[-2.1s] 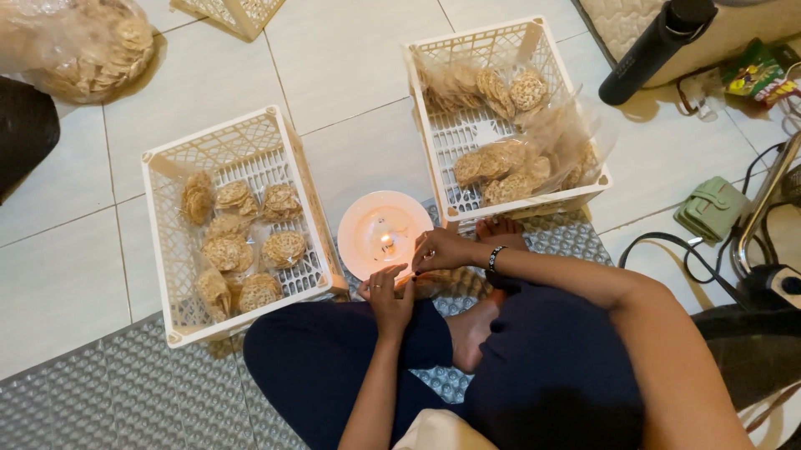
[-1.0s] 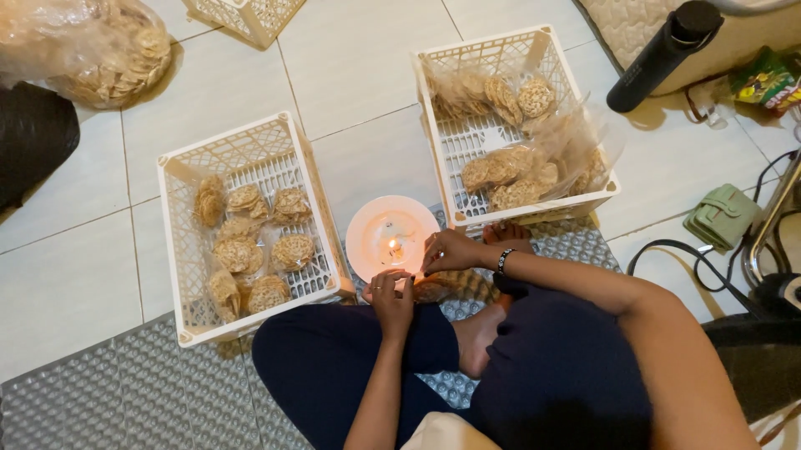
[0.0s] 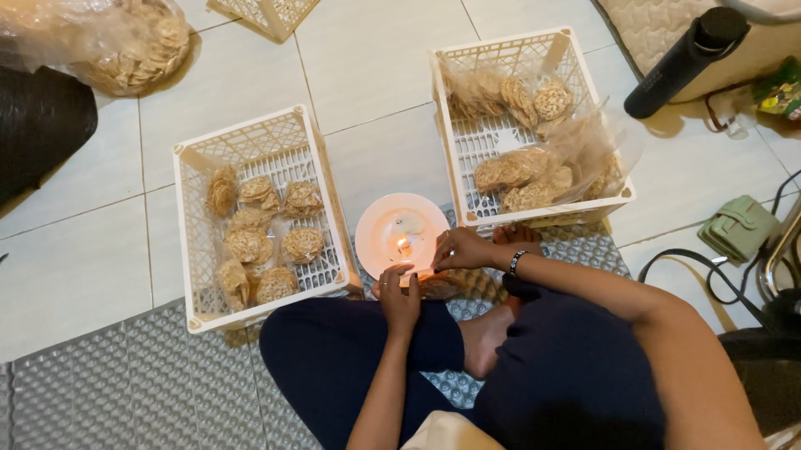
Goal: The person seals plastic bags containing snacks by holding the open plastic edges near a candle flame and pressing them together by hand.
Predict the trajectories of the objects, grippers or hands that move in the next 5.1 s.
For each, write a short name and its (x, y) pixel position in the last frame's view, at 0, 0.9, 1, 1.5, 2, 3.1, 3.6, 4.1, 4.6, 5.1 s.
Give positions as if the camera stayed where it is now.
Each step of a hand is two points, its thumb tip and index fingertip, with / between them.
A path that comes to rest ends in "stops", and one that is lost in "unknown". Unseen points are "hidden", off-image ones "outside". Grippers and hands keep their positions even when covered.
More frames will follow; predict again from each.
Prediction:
clear plastic bag of round crackers: (434, 286) (435, 285) (435, 285) (436, 285) (434, 286) (428, 287) (426, 297) (445, 313) (439, 294) (436, 290)
left hand: (417, 275)/(413, 269) (424, 275)/(421, 277) (424, 275)/(421, 278) (422, 276)/(421, 277) (422, 273)/(413, 278) (403, 274)/(400, 275) (416, 278)/(423, 299) (443, 312)/(433, 320) (424, 285)/(421, 285) (415, 275)/(413, 270)
right hand: (436, 273)/(435, 267) (438, 275)/(437, 271) (438, 275)/(437, 272) (438, 274)/(437, 272) (438, 274)/(437, 271) (436, 275)/(438, 273) (428, 293)/(430, 292) (446, 295)/(434, 278) (436, 267)/(437, 269) (427, 262)/(425, 257)

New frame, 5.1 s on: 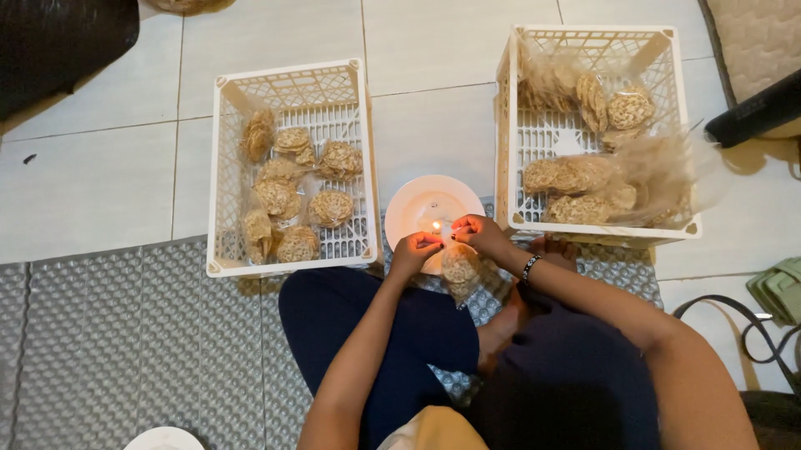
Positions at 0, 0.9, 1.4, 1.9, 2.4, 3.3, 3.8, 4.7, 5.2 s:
left hand: (441, 247)/(439, 242) (432, 242)/(427, 241) (430, 241)/(427, 241) (429, 242)/(426, 241) (427, 245)/(425, 245) (431, 248)/(427, 247) (431, 251)/(427, 251) (445, 249)/(438, 241) (453, 257)/(450, 254)
right hand: (457, 237)/(455, 231) (454, 231)/(458, 220) (452, 229)/(460, 223) (451, 230)/(460, 224) (449, 233)/(458, 226) (450, 234)/(458, 223) (451, 233)/(456, 223) (461, 234)/(467, 227) (464, 253)/(460, 223)

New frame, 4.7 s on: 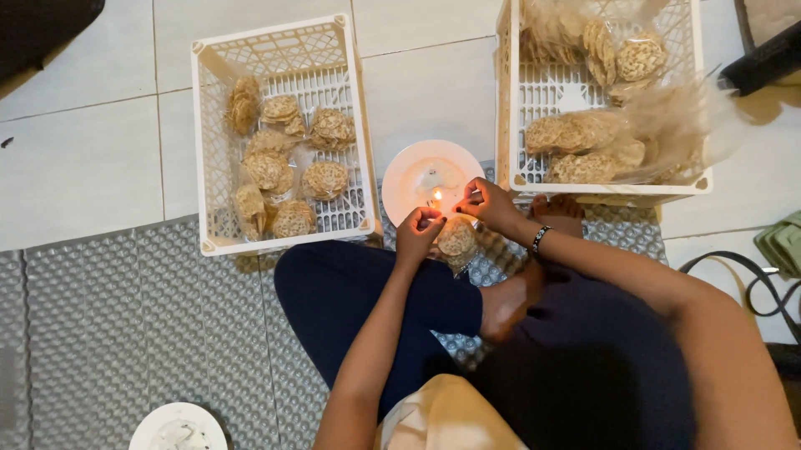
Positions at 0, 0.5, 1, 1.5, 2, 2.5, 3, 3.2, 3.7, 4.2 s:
left hand: (445, 221)/(437, 213) (453, 231)/(449, 227) (453, 235)/(452, 234) stops
right hand: (461, 205)/(467, 197) (464, 227)/(460, 195) (463, 239)/(457, 214) (466, 235)/(464, 216) (466, 231)/(468, 218) (467, 240)/(463, 212) (464, 229)/(466, 226) (464, 243)/(457, 215) (463, 229)/(467, 228) (461, 227)/(468, 226)

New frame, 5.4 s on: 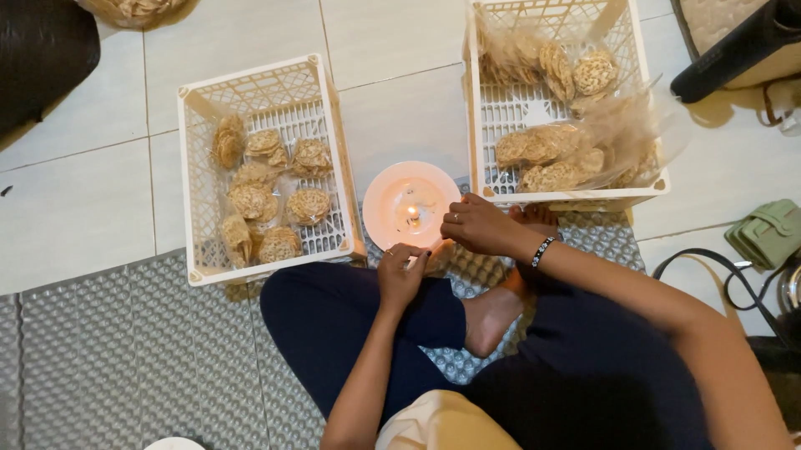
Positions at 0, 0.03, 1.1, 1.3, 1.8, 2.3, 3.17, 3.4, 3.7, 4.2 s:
left hand: (431, 254)/(425, 257) (431, 254)/(425, 258) (421, 270)/(415, 274) (417, 270)/(411, 274) (401, 235)/(405, 235) (417, 226)/(417, 221) (417, 229)/(414, 230) (416, 230)/(412, 231) (416, 230)/(412, 232) (412, 236)/(408, 239)
right hand: (445, 232)/(449, 232) (445, 232)/(450, 232) (450, 229)/(454, 231) (450, 228)/(457, 229) (450, 217)/(447, 211) (446, 216)/(442, 212) (445, 211)/(442, 200) (444, 213)/(441, 201) (442, 214)/(440, 202) (437, 217)/(437, 202)

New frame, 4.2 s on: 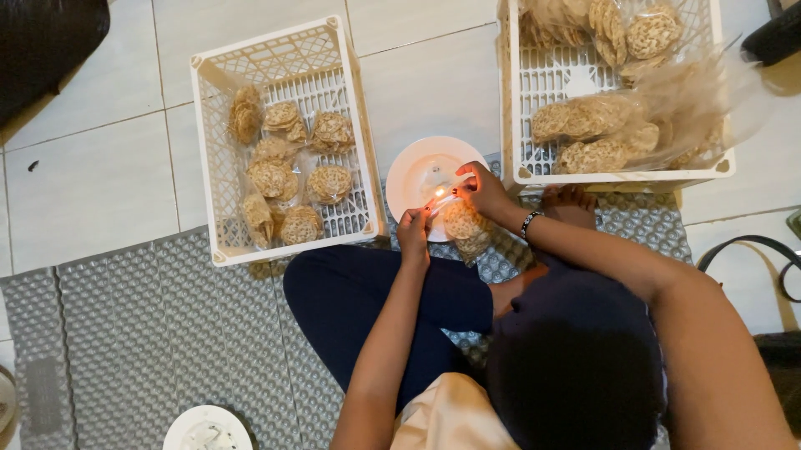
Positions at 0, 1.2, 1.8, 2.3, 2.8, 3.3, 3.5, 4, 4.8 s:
clear plastic bag of round crackers: (464, 224) (463, 228) (461, 230) (461, 232) (460, 235) (464, 227) (466, 223) (475, 216) (475, 211)
left hand: (431, 211)/(426, 215) (428, 217)/(421, 224) (426, 224)/(418, 227) (425, 225)/(417, 228) (423, 228)/(420, 229) (428, 215)/(427, 214) (428, 213)/(428, 209) (435, 210)/(424, 206) (440, 203)/(421, 206)
right hand: (458, 191)/(458, 174) (452, 200)/(455, 179) (450, 200)/(453, 180) (448, 202)/(453, 181) (445, 203)/(453, 180) (464, 192)/(463, 173) (472, 191)/(466, 173) (480, 181)/(476, 180) (481, 179)/(467, 184)

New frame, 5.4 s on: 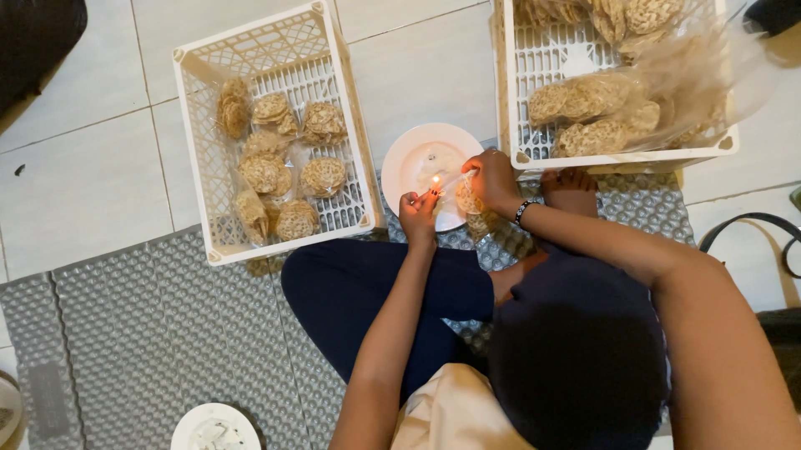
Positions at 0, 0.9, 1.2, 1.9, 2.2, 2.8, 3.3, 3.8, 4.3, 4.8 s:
left hand: (433, 192)/(415, 198) (439, 188)/(419, 193) (441, 185)/(421, 191) (437, 210)/(421, 207) (427, 219)/(420, 212) (434, 216)/(431, 212) (434, 209)/(404, 201) (439, 208)/(430, 204) (439, 208)/(418, 197) (442, 208)/(434, 209)
right hand: (476, 168)/(462, 173) (473, 168)/(465, 171) (473, 168)/(468, 171) (479, 182)/(476, 166) (481, 189)/(481, 165) (479, 188)/(478, 165) (479, 187)/(477, 163) stops

